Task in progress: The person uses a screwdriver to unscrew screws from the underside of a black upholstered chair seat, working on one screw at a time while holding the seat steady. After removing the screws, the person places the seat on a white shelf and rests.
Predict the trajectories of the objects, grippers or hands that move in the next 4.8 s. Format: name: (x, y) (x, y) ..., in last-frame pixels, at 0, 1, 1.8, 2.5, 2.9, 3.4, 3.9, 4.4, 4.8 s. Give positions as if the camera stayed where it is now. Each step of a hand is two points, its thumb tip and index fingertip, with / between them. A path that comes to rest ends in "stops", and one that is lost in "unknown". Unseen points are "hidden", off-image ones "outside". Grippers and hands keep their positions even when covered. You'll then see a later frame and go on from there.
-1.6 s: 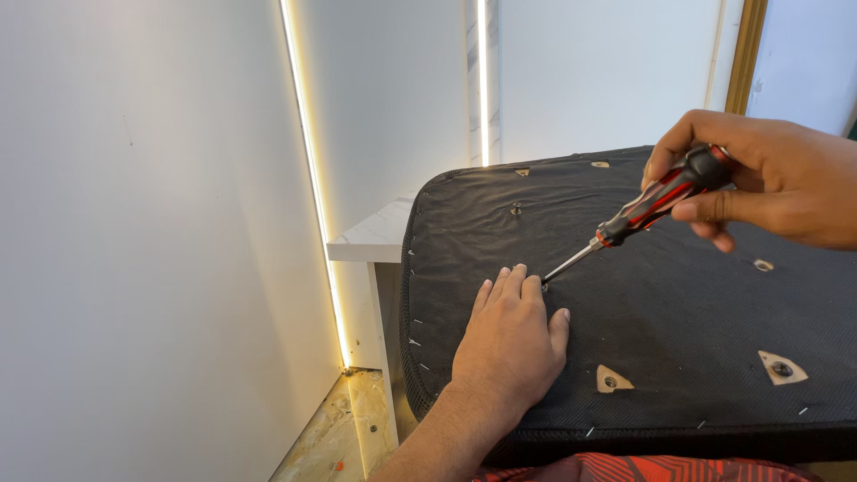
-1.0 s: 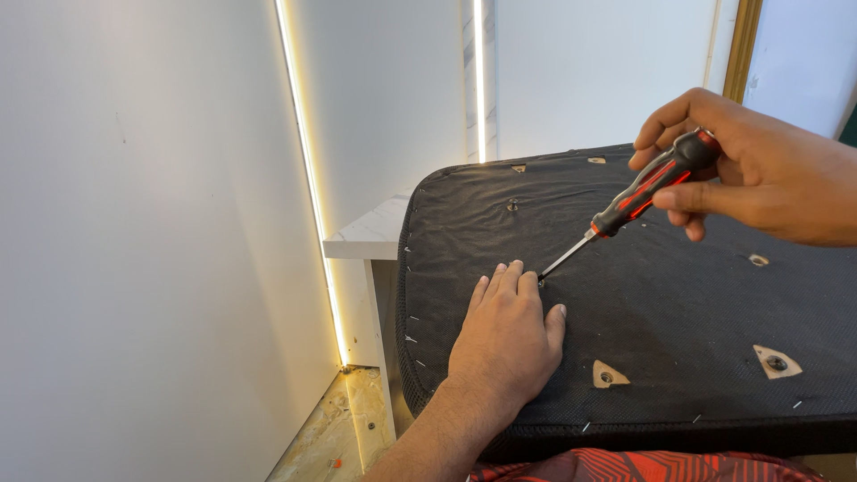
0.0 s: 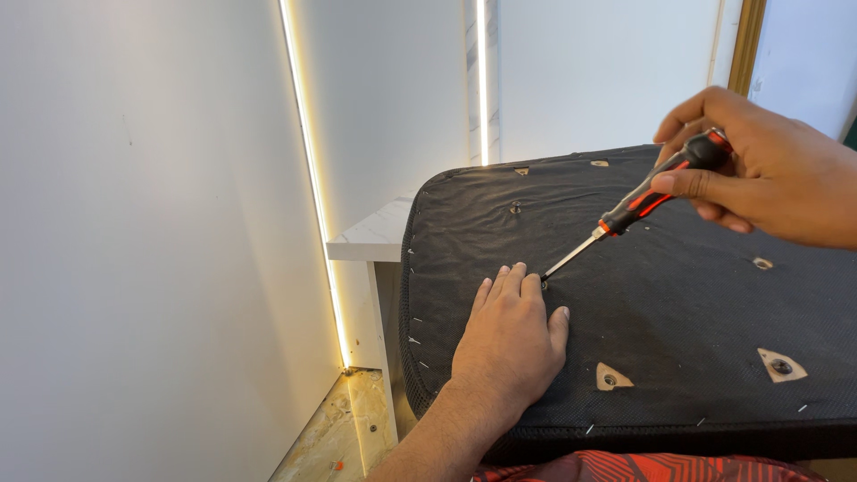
right hand: (680, 181)/(688, 153) (658, 180)/(638, 165) (671, 191)/(679, 180) (670, 193)/(683, 179) (668, 191)/(676, 171) (649, 193)/(639, 148) (653, 190)/(647, 169) (670, 186)/(666, 160) (668, 176)/(682, 160)

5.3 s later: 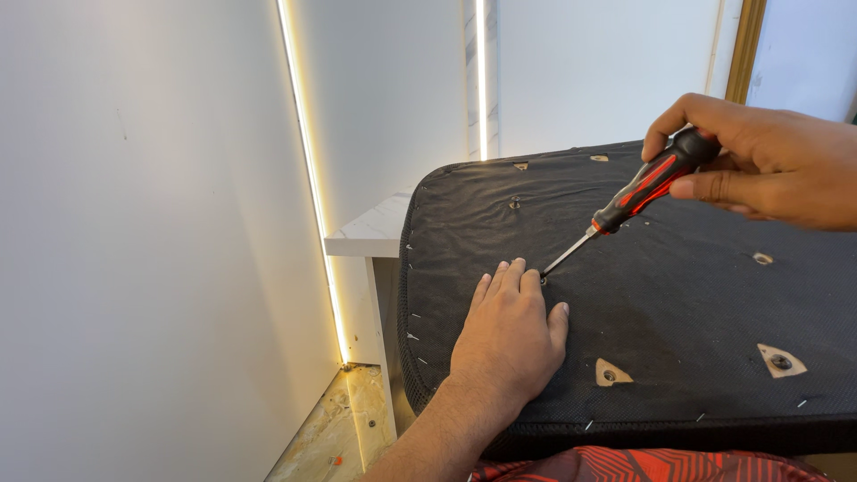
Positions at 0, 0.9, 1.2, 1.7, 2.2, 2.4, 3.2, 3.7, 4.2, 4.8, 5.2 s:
red and black screwdriver: (631, 199) (634, 200) (634, 203) (631, 201) (639, 202) (636, 199) (638, 198) (676, 218) (808, 151) (770, 153) (776, 155)
left hand: (561, 307)/(526, 275) (560, 309)/(524, 275) (560, 310)/(526, 275) (560, 309)/(526, 275) (559, 308)/(525, 277) (559, 306)/(525, 274) (558, 305)/(524, 272) (603, 358)/(531, 273) (618, 349)/(534, 268) (787, 453)/(724, 304) (799, 437)/(725, 317)
right hand: (655, 187)/(653, 163) (682, 172)/(701, 160) (683, 182)/(697, 171) (660, 182)/(658, 151) (684, 186)/(703, 179) (653, 180)/(626, 152) (664, 186)/(679, 173) (693, 147)/(704, 146) (770, 96)/(770, 95) (782, 90)/(776, 103) (783, 84)/(770, 107)

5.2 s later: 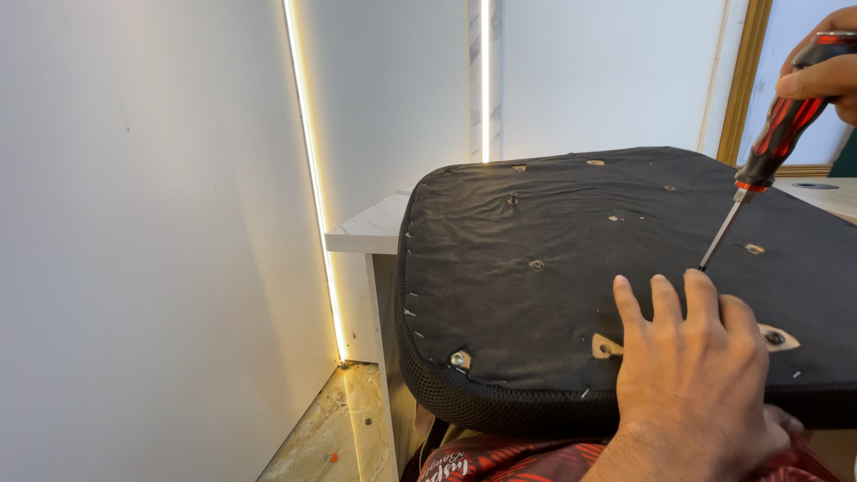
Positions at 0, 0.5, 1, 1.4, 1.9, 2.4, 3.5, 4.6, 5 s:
red and black screwdriver: (769, 153) (771, 129) (758, 139) (740, 150) (744, 144) (734, 150) (732, 145) (745, 135) (731, 158)
black upholstered chair seat: (636, 273) (596, 245) stops
small dark screw: (775, 337) (775, 337) (775, 337) (666, 283) (664, 281) (661, 285) (661, 278) (659, 265) (655, 282)
left hand: (788, 430)/(715, 312) (676, 340)/(610, 291) (661, 352)/(639, 267) (642, 353)/(648, 277) (642, 352)/(648, 278) (630, 347)/(662, 280) (619, 339)/(659, 277) (620, 332)/(654, 268) (619, 343)/(653, 283)
right hand: (775, 83)/(763, 106) (789, 56)/(766, 98) (788, 52)/(770, 100) (764, 59)/(766, 91) (759, 60)/(756, 101) (758, 63)/(760, 54) (755, 108)/(730, 74) (758, 108)/(751, 84) (756, 132)/(760, 122)

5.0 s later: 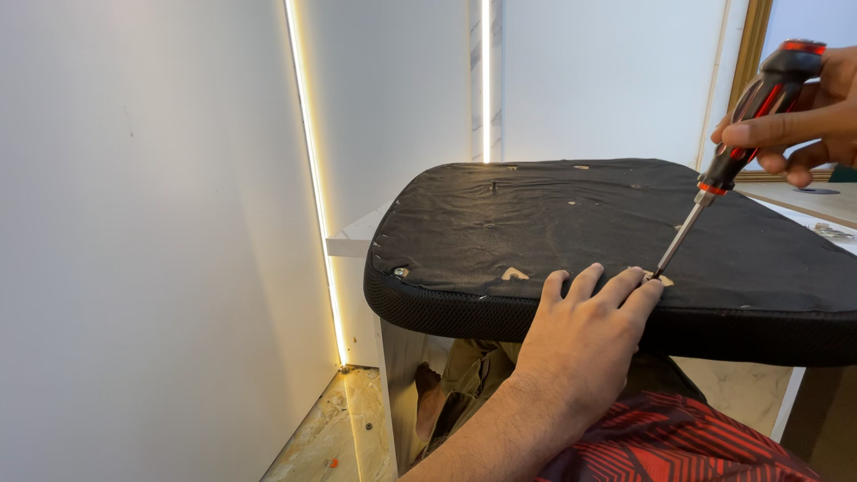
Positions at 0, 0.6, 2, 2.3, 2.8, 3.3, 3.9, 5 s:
red and black screwdriver: (731, 158) (695, 223) (699, 227) (694, 224) (706, 226) (700, 226) (696, 227) (719, 234)
small dark screw: (655, 277) (649, 328) stops
left hand: (620, 337)/(653, 278) (627, 347)/(623, 306) unknown
right hand: (755, 132)/(760, 123) (708, 192)/(689, 167) (721, 196)/(687, 172) (719, 194)/(687, 165) (734, 190)/(694, 170) (735, 200)/(691, 178) (710, 206)/(705, 179) (732, 175)/(723, 214)

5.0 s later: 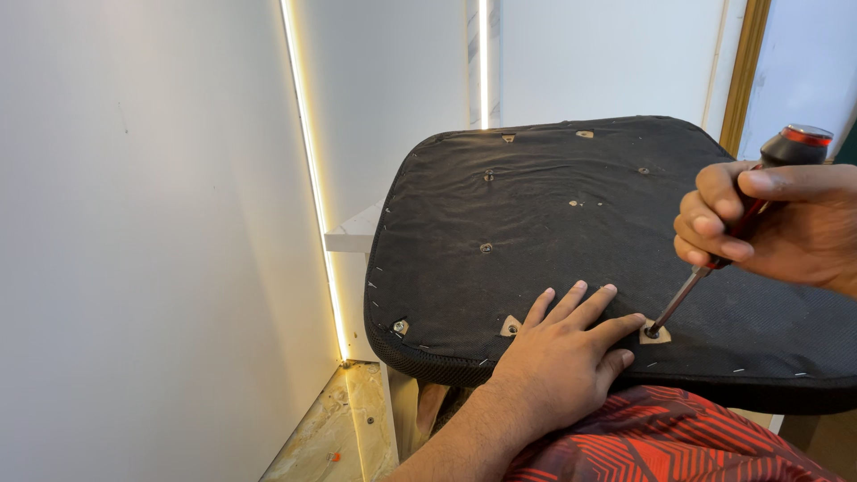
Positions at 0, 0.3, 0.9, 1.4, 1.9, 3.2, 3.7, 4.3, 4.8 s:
red and black screwdriver: (730, 234) (712, 230) (707, 239) (741, 239) (716, 233) (715, 232) (720, 231) (734, 240) (713, 234)
right hand: (745, 173)/(735, 213) (692, 147)/(725, 197) (680, 168)/(741, 218) (768, 190)/(794, 231) (705, 151)/(752, 194) (689, 168)/(752, 209) (710, 128)/(730, 167) (736, 193)/(780, 219) (719, 112)/(728, 170)

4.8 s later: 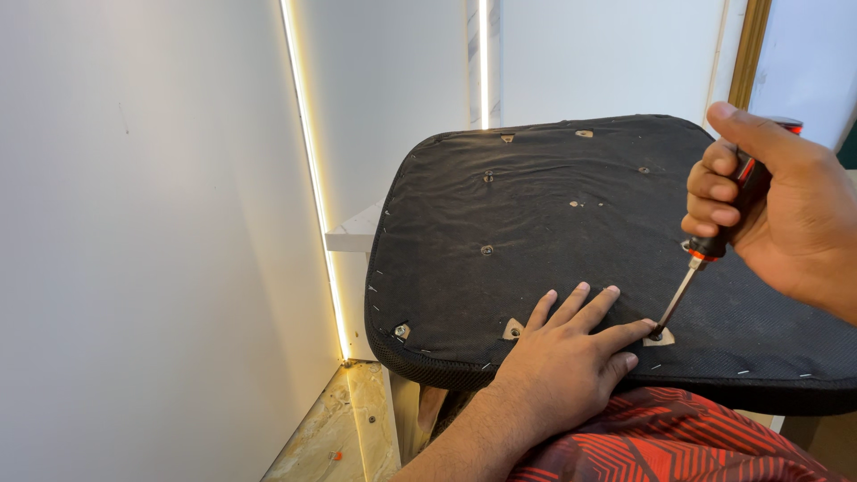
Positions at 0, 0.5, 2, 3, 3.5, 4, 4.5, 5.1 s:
right hand: (721, 110)/(731, 168) (702, 134)/(706, 163) (685, 129)/(691, 155) (693, 169)/(747, 211) (704, 152)/(709, 178) (677, 148)/(709, 190) (718, 210)/(727, 164) (719, 239)/(712, 198)

